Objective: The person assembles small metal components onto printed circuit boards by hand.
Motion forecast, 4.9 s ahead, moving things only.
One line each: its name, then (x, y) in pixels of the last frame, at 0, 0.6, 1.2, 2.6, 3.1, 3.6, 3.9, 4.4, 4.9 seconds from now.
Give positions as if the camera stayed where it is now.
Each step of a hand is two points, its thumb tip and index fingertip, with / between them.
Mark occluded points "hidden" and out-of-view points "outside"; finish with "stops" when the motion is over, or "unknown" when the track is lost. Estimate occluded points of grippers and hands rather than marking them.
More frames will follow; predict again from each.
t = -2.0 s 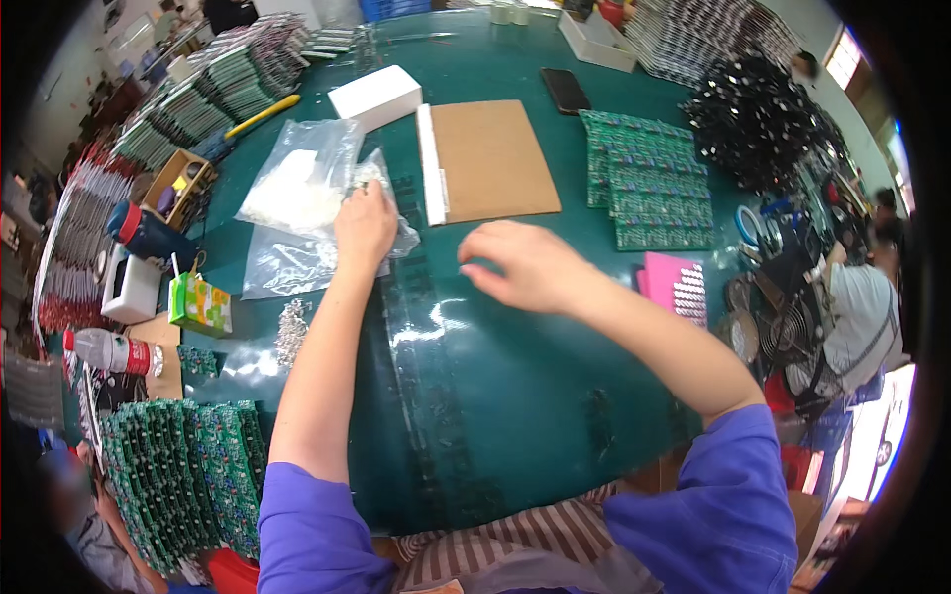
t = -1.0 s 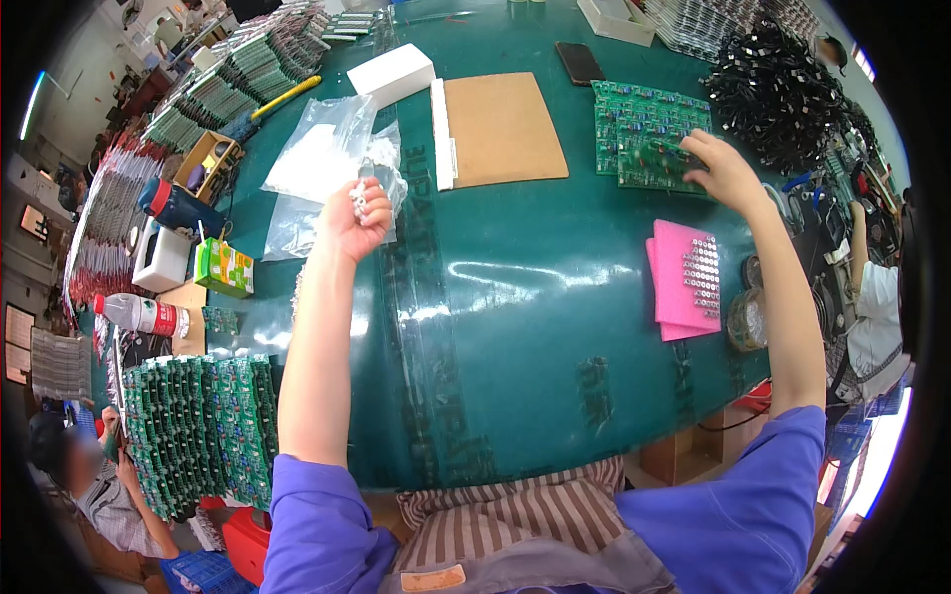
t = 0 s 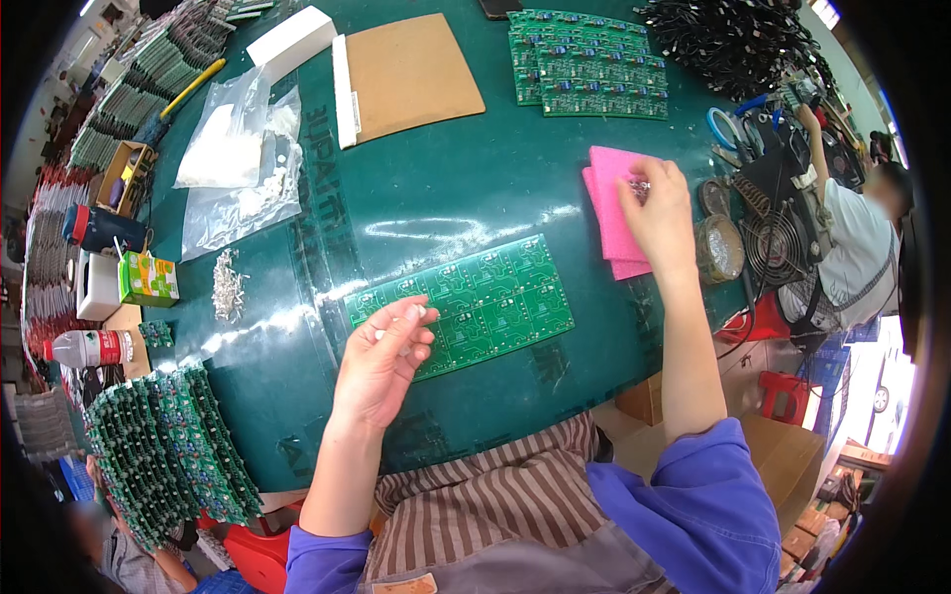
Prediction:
handful of white plastic spacers: (383, 333) (438, 353) (439, 361) (456, 363) (454, 365) (449, 354) (450, 359) (459, 349) (448, 352)
small metal component with leads: hidden (517, 296) (482, 332) (523, 242) stops
small metal component with leads: hidden hidden hidden hidden hidden hidden (654, 193) (493, 328) (480, 329)
left hand: (409, 308)/(418, 298) (468, 335)/(481, 317) (483, 344)/(490, 321) (452, 322)/(473, 309) (451, 328)/(472, 311) (457, 327)/(476, 328) (478, 339)/(492, 330) (471, 328)/(494, 318) (463, 327)/(480, 318)
right hand: (622, 180)/(636, 173) (534, 293)/(529, 280) (504, 334)/(502, 320) (544, 238)/(543, 231) (544, 241)/(543, 234) (639, 186)/(644, 180) (640, 189)/(646, 185) (512, 331)/(509, 321) (505, 328)/(501, 319)

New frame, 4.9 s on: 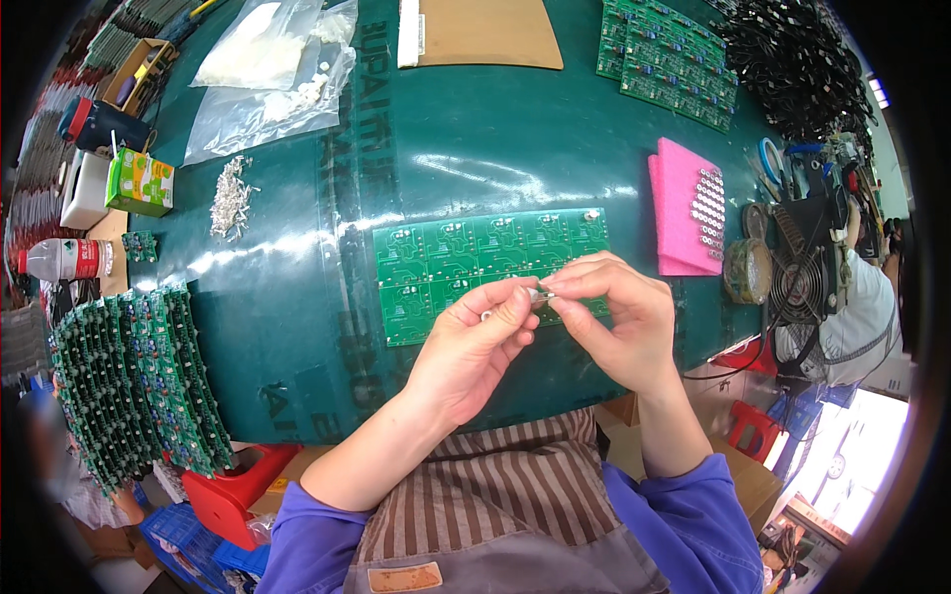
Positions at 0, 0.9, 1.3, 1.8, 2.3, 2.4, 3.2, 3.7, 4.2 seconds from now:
handful of white plastic spacers: (487, 315) (495, 330) (497, 331) (498, 331) (499, 342) (499, 331) (496, 324) stops
small metal component with leads: (545, 296) (554, 212) (550, 213) stops
small metal component with leads: hidden hidden hidden hidden hidden hidden (709, 218) (552, 302) (544, 297)
left hand: (513, 289)/(529, 283) (506, 298)/(522, 273) (506, 294)/(520, 271) (485, 277)/(517, 279) (499, 295)/(522, 303) (508, 295)/(525, 292) (525, 301)/(542, 289) (526, 306)/(538, 288) (520, 301)/(534, 283)
right hand: (560, 300)/(561, 289) (567, 212)/(564, 201) (562, 211)/(560, 202) (561, 217)/(562, 209) (687, 200)/(695, 197) (693, 205)/(701, 202) (709, 203)/(708, 207) (562, 304)/(562, 289) (553, 305)/(552, 292)

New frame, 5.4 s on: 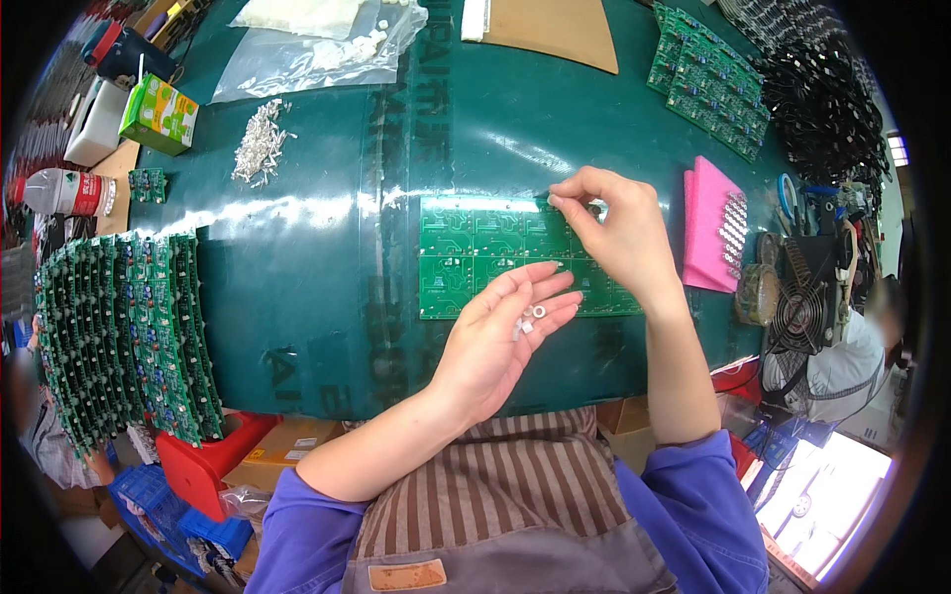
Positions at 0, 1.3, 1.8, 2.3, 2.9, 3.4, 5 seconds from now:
handful of white plastic spacers: (529, 319) hidden (528, 323) (510, 321) (517, 331) (523, 339) hidden
small metal component with leads: hidden (735, 252) (604, 304) (570, 297) (507, 198) stops
left hand: (524, 275)/(546, 263) (541, 281)/(555, 272) (565, 302)/(576, 282) (553, 304)/(557, 268) (540, 300)/(554, 279) (528, 284)/(554, 279) (541, 313)/(559, 294)
right hand: (564, 201)/(566, 196) (722, 234)/(727, 231) (607, 313)/(612, 295) (574, 307)/(576, 293) (519, 194)/(517, 185) (518, 195)/(517, 189) (716, 199)/(724, 202)

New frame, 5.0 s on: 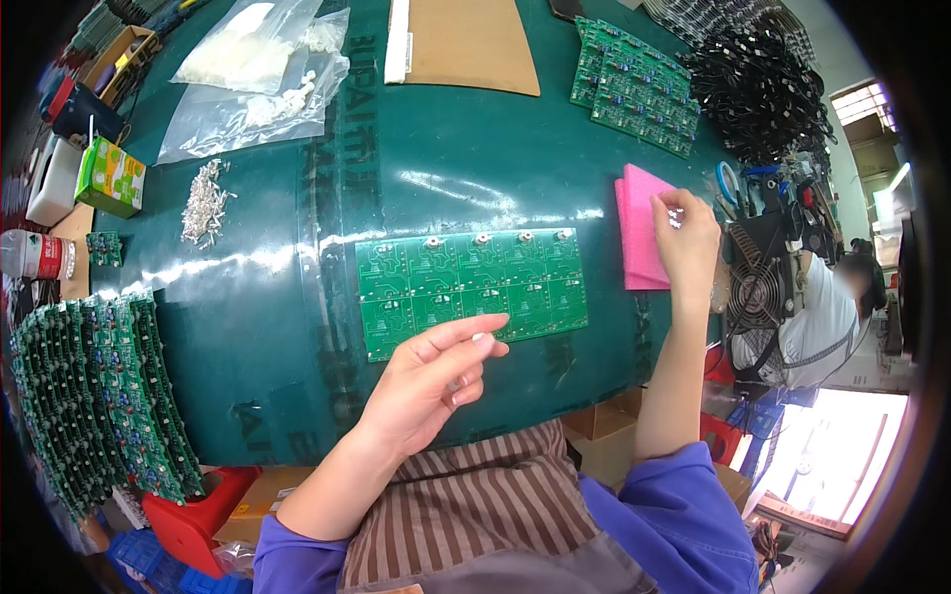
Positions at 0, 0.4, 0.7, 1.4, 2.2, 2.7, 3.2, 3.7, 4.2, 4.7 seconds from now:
handful of white plastic spacers: hidden hidden hidden (425, 359) (414, 367) (408, 372) (401, 363) (404, 365) (400, 367) (396, 372)
small metal component with leads: hidden (669, 210) (620, 219) (491, 329) (425, 312) (385, 235) (381, 240) (380, 244) (376, 246) (380, 253)
left hand: (479, 341)/(496, 319) (471, 321)/(488, 305) (467, 321)/(480, 302) (467, 338)/(478, 316) (427, 324)/(434, 302) (401, 327)/(413, 305) (384, 320)/(411, 299) (383, 320)/(413, 301) (384, 324)/(413, 306) (384, 328)/(414, 312)
right hand: (646, 199)/(654, 200) (664, 202)/(668, 202) (626, 231)/(628, 228) (506, 337)/(504, 324) (446, 315)/(437, 299) (402, 227)/(401, 221) (399, 232)/(395, 225) (397, 237)/(394, 230) (396, 238)/(392, 232) (400, 249)/(399, 241)

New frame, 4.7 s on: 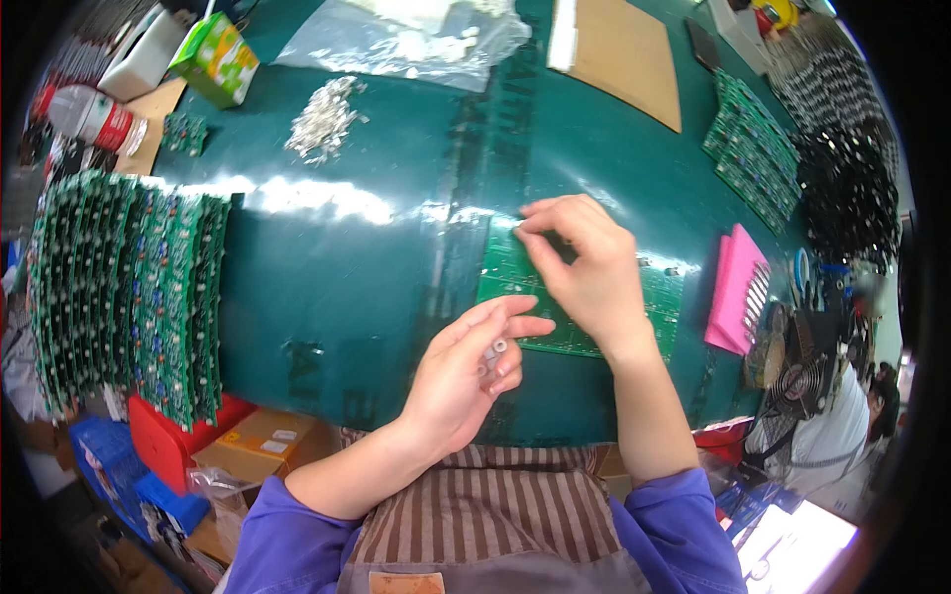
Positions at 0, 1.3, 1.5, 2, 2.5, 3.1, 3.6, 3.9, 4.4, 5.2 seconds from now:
handful of white plastic spacers: (492, 356) hidden hidden hidden hidden hidden hidden hidden (506, 404) (509, 395)
small metal component with leads: hidden (613, 382) (594, 375) (558, 366) (511, 278) stops
small metal component with leads: hidden hidden hidden hidden hidden hidden hidden hidden (755, 303) (639, 359)
left hand: (498, 308)/(527, 300) (571, 368)/(584, 357) (559, 365)/(575, 355) (536, 365)/(548, 334) (502, 357)/(538, 355) (501, 358)/(539, 359) (496, 369)/(512, 375) (513, 385)/(533, 373) (545, 387)/(561, 370) (556, 377)/(570, 357)
right hand: (535, 234)/(538, 225) (613, 381)/(630, 375) (587, 385)/(603, 377) (555, 369)/(569, 360) (523, 277)/(529, 271) (520, 278)/(529, 277) (533, 303)/(542, 293) (734, 289)/(741, 288) (750, 286)/(755, 287) (653, 349)/(656, 339)

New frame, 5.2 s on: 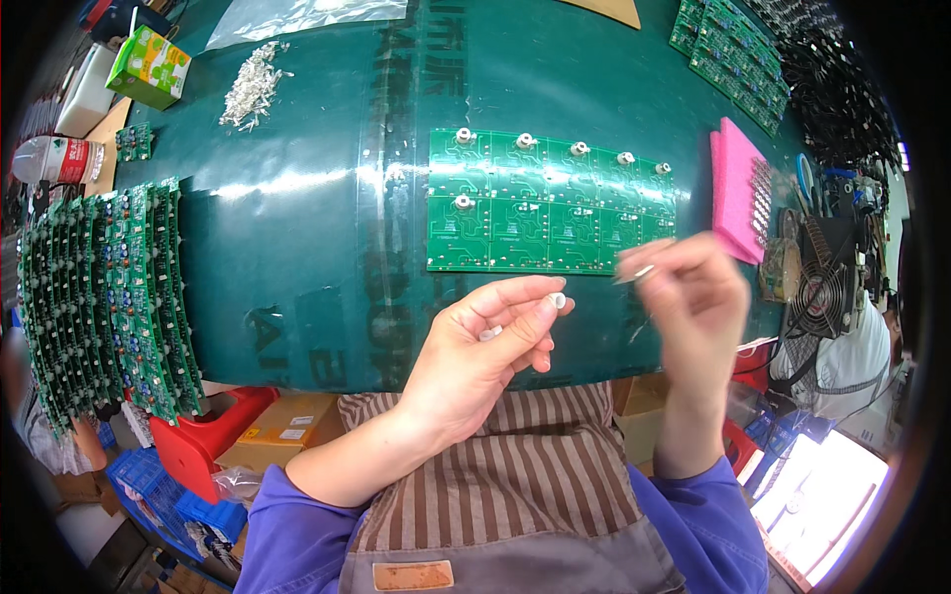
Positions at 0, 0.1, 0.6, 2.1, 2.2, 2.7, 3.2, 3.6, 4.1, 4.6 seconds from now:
handful of white plastic spacers: (490, 333) (497, 333) (482, 328) hidden hidden hidden (523, 326) (521, 321) (492, 329) (477, 329)
small metal component with leads: (639, 273) (588, 295) (552, 293) (529, 205) stops
small metal component with leads: hidden hidden hidden hidden hidden hidden (761, 228) (649, 306) (579, 318) (548, 320)
left hand: (542, 305)/(557, 281) (547, 305)/(563, 279) (537, 303)/(545, 266) (489, 303)/(520, 322) (499, 314)/(526, 324) (543, 316)/(567, 330) (554, 309)/(570, 305) (552, 301)/(570, 295) (532, 313)/(555, 298) (521, 319)/(546, 287)
right hand: (655, 260)/(657, 248) (603, 293)/(607, 277) (561, 298)/(565, 287) (596, 215)/(601, 207) (686, 205)/(690, 198) (756, 223)/(763, 225) (761, 229)/(768, 229) (652, 303)/(670, 303) (577, 327)/(591, 323) (550, 328)/(555, 321)

